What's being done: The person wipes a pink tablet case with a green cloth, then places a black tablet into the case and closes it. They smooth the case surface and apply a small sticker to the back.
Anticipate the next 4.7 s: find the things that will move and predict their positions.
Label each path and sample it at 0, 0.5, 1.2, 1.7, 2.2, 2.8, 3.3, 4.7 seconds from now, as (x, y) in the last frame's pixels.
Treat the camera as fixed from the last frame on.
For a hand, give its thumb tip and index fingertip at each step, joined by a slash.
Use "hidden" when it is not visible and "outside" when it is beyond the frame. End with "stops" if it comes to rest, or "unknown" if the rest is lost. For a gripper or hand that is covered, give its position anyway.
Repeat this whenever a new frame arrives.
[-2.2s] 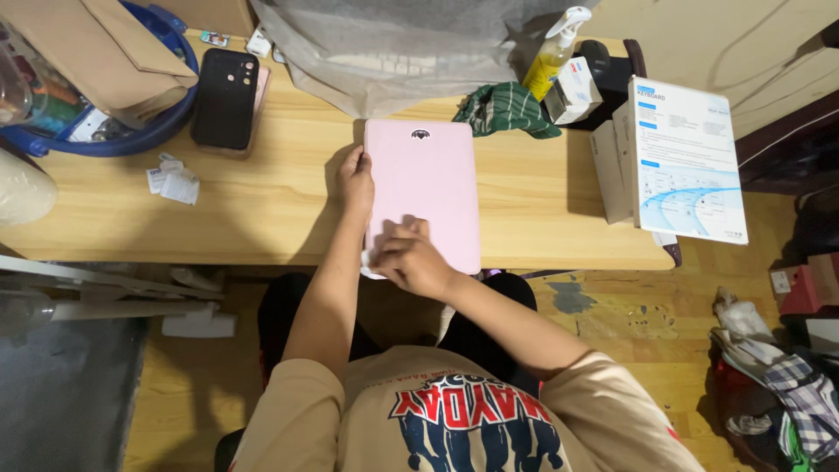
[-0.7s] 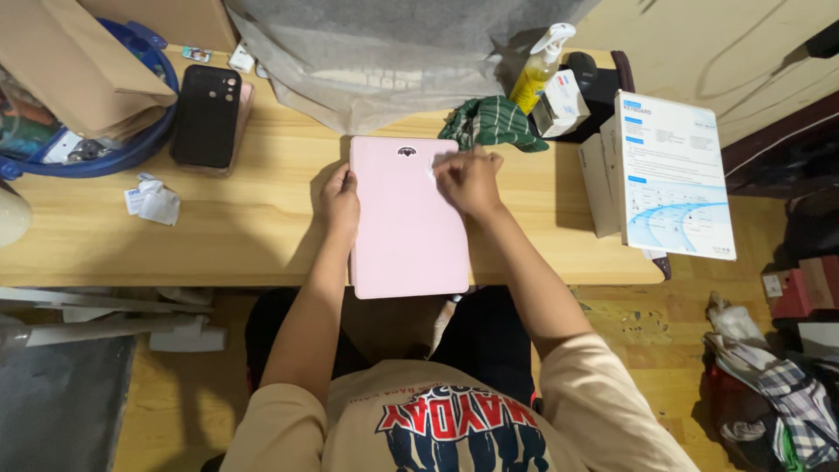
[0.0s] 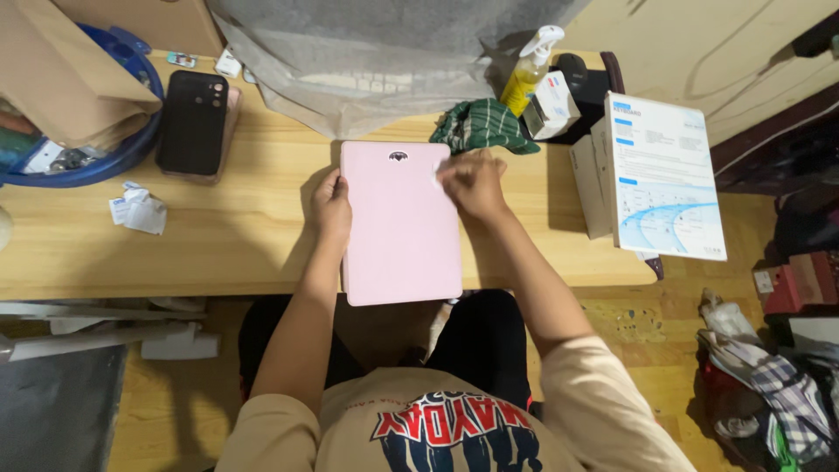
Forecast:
small white wipe: (440, 170) (443, 190) (457, 189) (459, 158) (455, 159) (458, 268) (445, 156) (451, 281)
right hand: (443, 183)/(442, 179) (450, 193)/(446, 189) (462, 197)/(462, 195) (467, 165)/(464, 160) (453, 158)/(453, 156) (466, 275)/(462, 273) (448, 156)/(448, 157) (454, 295)/(450, 287)

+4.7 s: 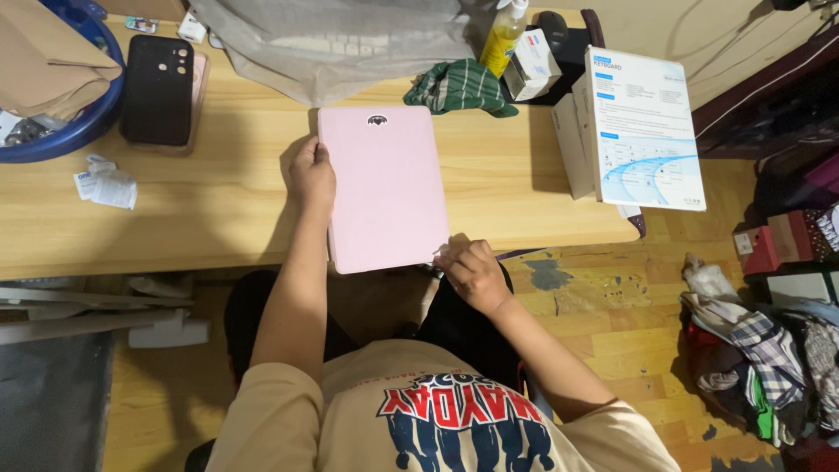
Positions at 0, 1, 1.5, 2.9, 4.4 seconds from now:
small white wipe: (438, 254) (437, 245) (397, 266) (393, 274) hidden
right hand: (441, 268)/(438, 260) (446, 258)/(440, 247) (401, 280)/(395, 273) (401, 274)/(399, 274) (410, 223)/(401, 221)

